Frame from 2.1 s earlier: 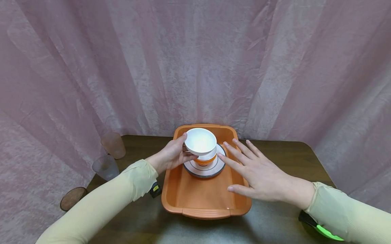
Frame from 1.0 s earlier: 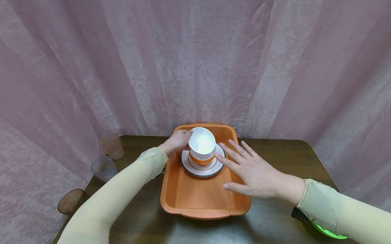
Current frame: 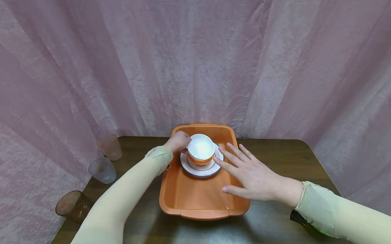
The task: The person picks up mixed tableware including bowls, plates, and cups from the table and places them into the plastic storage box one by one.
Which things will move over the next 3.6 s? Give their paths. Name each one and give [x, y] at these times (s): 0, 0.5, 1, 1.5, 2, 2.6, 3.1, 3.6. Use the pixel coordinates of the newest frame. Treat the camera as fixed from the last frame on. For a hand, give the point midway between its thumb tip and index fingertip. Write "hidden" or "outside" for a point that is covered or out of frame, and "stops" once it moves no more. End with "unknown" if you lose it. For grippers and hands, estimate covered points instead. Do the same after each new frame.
left hand: [189, 140] [190, 142] [195, 138] [188, 153] [183, 170] [186, 181] [205, 191] [235, 212]

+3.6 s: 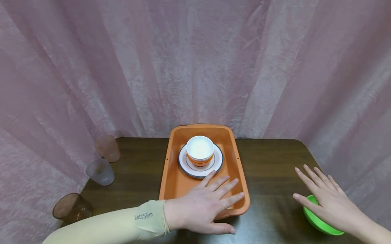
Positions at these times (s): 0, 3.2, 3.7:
green bowl: [320, 220] [315, 209] [309, 203]
right hand: [293, 182] [327, 209] [317, 201]

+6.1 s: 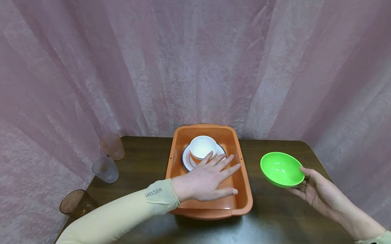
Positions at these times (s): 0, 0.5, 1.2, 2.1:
green bowl: [282, 169] [260, 165] [226, 161] hidden
left hand: [237, 177] [216, 167] [195, 161] unknown
right hand: [292, 167] [268, 160] [234, 155] unknown

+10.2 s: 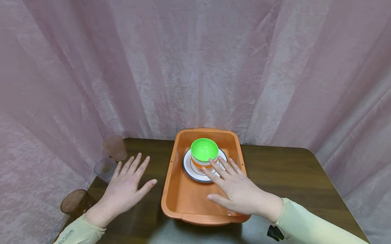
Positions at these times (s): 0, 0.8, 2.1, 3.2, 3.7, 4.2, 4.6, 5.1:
brown transparent cup: [76, 203] [76, 203] [81, 208] [83, 206] [82, 200] [89, 188] [111, 170] [150, 158]
left hand: [152, 168] [102, 169] [69, 202] [90, 206] [87, 200] [95, 188] [117, 175] [158, 167]

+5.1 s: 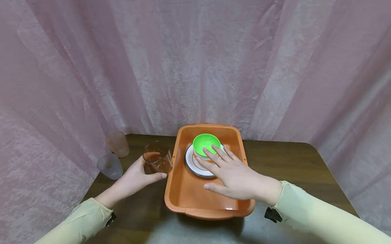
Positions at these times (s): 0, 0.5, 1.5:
brown transparent cup: [158, 158] [192, 154] hidden
left hand: [162, 164] [193, 161] unknown
right hand: [199, 171] [225, 167] unknown

